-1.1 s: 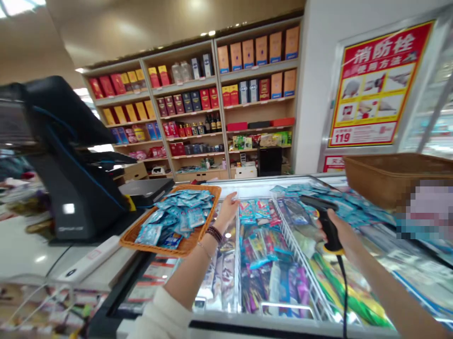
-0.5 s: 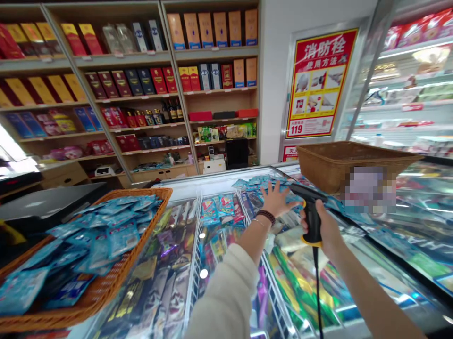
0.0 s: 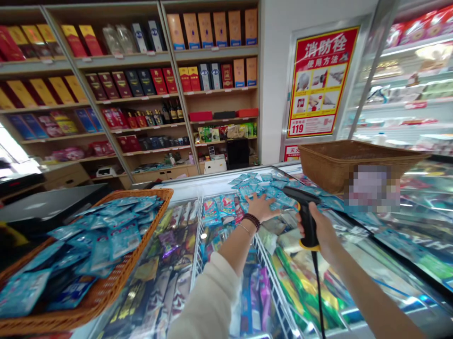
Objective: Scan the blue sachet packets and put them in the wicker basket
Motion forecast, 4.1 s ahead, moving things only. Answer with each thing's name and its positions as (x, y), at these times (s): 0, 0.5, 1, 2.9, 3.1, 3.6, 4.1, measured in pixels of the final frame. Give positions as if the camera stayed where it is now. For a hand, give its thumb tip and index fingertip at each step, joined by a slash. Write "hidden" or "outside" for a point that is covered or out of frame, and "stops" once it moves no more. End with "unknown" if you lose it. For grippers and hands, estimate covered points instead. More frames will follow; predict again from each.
black and yellow barcode scanner: (306, 211) (263, 219) (233, 227) (238, 230) (254, 222) (251, 224) (239, 229)
blue sachet packet: hidden (221, 217) (198, 222) (104, 218) hidden hidden hidden
left hand: (281, 212)/(277, 200) (238, 230)/(231, 209) (194, 219)/(191, 223) (116, 215)/(97, 206) (173, 219)/(170, 204) (219, 209)/(211, 208) unknown
right hand: (307, 200)/(298, 211) (260, 207)/(259, 224) (226, 219)/(229, 226) (234, 223)/(237, 230) (251, 215)/(250, 222) (249, 214)/(248, 226) (233, 220)/(236, 230)

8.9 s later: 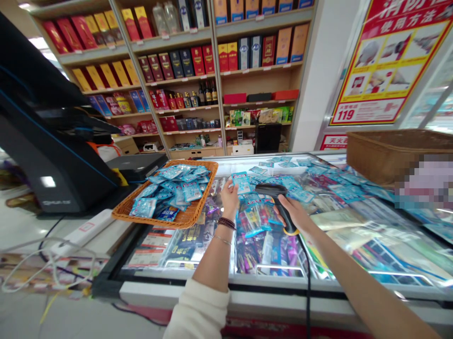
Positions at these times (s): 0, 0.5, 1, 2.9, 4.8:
black and yellow barcode scanner: (279, 202) (281, 201) (286, 201) (280, 200) (302, 193)
blue sachet packet: (241, 183) (230, 176) (169, 175) hidden hidden
left hand: (240, 183)/(234, 179) (228, 177)/(224, 174) (169, 189)/(168, 182) (256, 192)/(249, 194) (245, 191)/(245, 181)
right hand: (275, 195)/(274, 203) (276, 195)/(281, 205) (281, 193)/(284, 202) (277, 192)/(272, 200) (301, 183)/(295, 194)

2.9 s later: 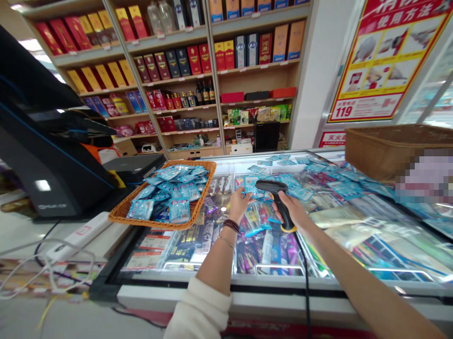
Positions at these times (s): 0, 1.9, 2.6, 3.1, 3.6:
black and yellow barcode scanner: (279, 199) (300, 191) (288, 194) (280, 197) (280, 198)
left hand: (254, 191)/(248, 193) (244, 190)/(243, 180) (256, 195)/(247, 177) (253, 190)/(249, 188) (254, 189)/(249, 187)
right hand: (275, 191)/(270, 199) (299, 181)/(294, 192) (286, 183)/(282, 196) (278, 188)/(275, 200) (277, 189)/(275, 201)

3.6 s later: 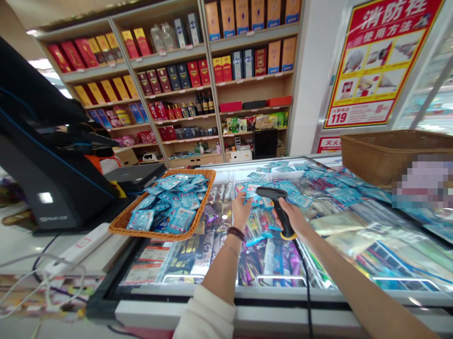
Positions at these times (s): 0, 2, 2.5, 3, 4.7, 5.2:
black and yellow barcode scanner: (279, 205) (281, 201) (314, 195) (302, 199) (287, 205) (273, 203)
blue sachet packet: (251, 192) (158, 199) hidden hidden hidden hidden
blue sachet packet: hidden hidden hidden (258, 194) (252, 190) (213, 187)
left hand: (253, 197)/(249, 195) (172, 206)/(168, 191) (264, 201)/(265, 190) (260, 196)/(254, 190) (255, 190)/(249, 193) (218, 189)/(213, 192)
right hand: (276, 197)/(274, 208) (278, 193)/(282, 204) (315, 184)/(307, 194) (301, 188)/(297, 203) (284, 198)/(285, 209) (271, 193)/(271, 206)

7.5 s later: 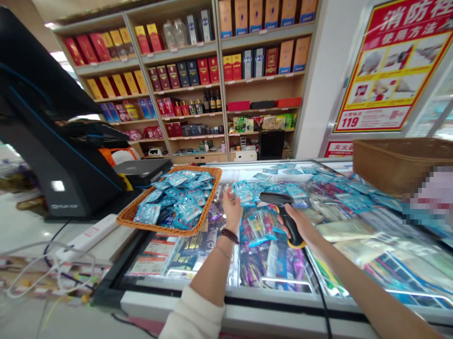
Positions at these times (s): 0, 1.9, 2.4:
black and yellow barcode scanner: (284, 212) (304, 206) (316, 202)
right hand: (281, 204)/(278, 214) (304, 195)/(305, 210) (318, 191)/(309, 201)

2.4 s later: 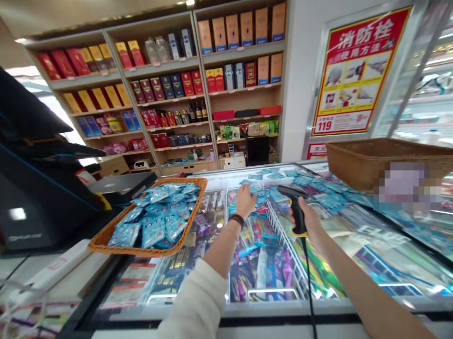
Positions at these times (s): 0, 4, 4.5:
black and yellow barcode scanner: (296, 205) (287, 210) (288, 208)
left hand: (255, 193)/(254, 186) (183, 208)/(180, 194) (251, 219)/(244, 206)
right hand: (295, 195)/(290, 205) (284, 200)/(286, 214) (287, 198)/(283, 210)

